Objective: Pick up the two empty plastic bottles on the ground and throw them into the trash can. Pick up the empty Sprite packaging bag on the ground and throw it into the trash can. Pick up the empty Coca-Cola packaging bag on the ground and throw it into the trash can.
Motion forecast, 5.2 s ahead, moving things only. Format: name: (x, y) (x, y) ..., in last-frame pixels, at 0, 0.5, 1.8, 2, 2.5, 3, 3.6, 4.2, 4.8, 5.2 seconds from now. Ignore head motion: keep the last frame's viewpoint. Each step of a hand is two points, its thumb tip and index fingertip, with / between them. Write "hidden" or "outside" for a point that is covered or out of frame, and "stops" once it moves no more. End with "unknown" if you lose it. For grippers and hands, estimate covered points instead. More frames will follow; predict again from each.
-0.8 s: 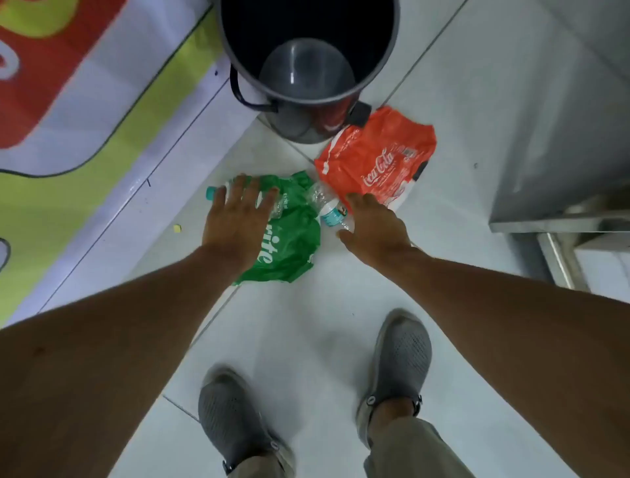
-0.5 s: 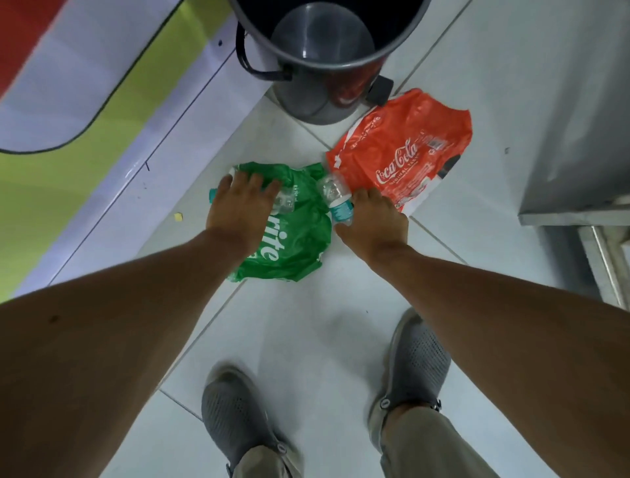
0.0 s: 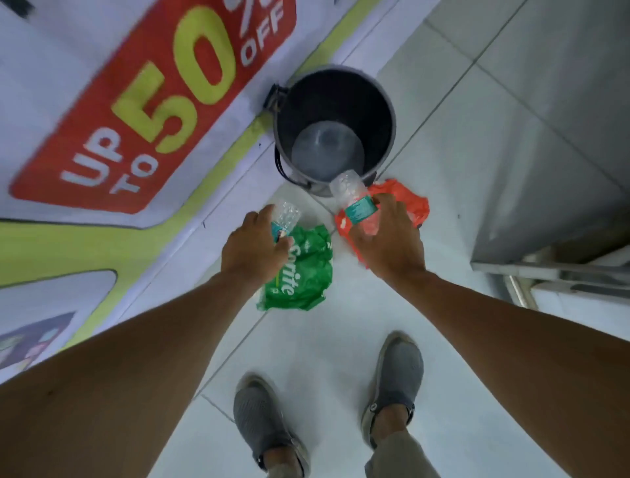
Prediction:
clear plastic bottle with teal label: (279, 225) (274, 207) (311, 161) (323, 159) (323, 159) (323, 159) hidden hidden hidden hidden
clear plastic bottle with teal label: (358, 205) (342, 166) (344, 155) (344, 155) (344, 155) (344, 155) hidden hidden hidden hidden
green Sprite packaging bag: (297, 268) (297, 268) (297, 268) (297, 268) (297, 268) (296, 270) (328, 176) (339, 143) (332, 161) (332, 161)
red Coca-Cola packaging bag: (394, 209) (394, 209) (394, 209) (394, 209) (394, 209) (394, 209) (394, 209) (394, 209) (394, 209) (381, 223)
left hand: (289, 237)/(271, 205) (286, 216)/(265, 190) (325, 142)/(298, 155) (295, 155)/(279, 163) (275, 263)/(250, 255) (270, 282)/(261, 274) (288, 185)/(270, 177) (296, 161)/(290, 144) (331, 241)/(329, 228) (363, 233)/(339, 240)
right hand: (353, 226)/(375, 202) (347, 175)/(359, 164) (376, 219)/(379, 216) (377, 231)/(377, 228) (332, 280)/(340, 270) (324, 284)/(333, 276) (383, 169)/(400, 167) (347, 153)/(386, 127) (404, 243)/(406, 230) (403, 217)/(427, 200)

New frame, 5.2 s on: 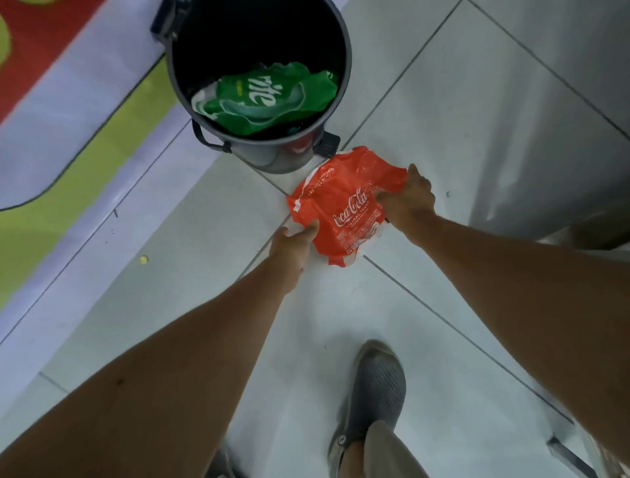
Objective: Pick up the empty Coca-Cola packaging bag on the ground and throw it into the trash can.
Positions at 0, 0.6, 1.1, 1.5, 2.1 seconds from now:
red Coca-Cola packaging bag: (346, 203) (334, 240) (244, 62) (236, 44) (259, 76)
left hand: (319, 216)/(293, 227) (293, 244)/(281, 243) (205, 110)/(212, 123) (198, 71)/(204, 113) (195, 154)/(211, 92)
right hand: (374, 193)/(406, 171) (391, 231)/(422, 195) (330, 35)/outside (277, 116)/(268, 83) (262, 129)/(274, 115)

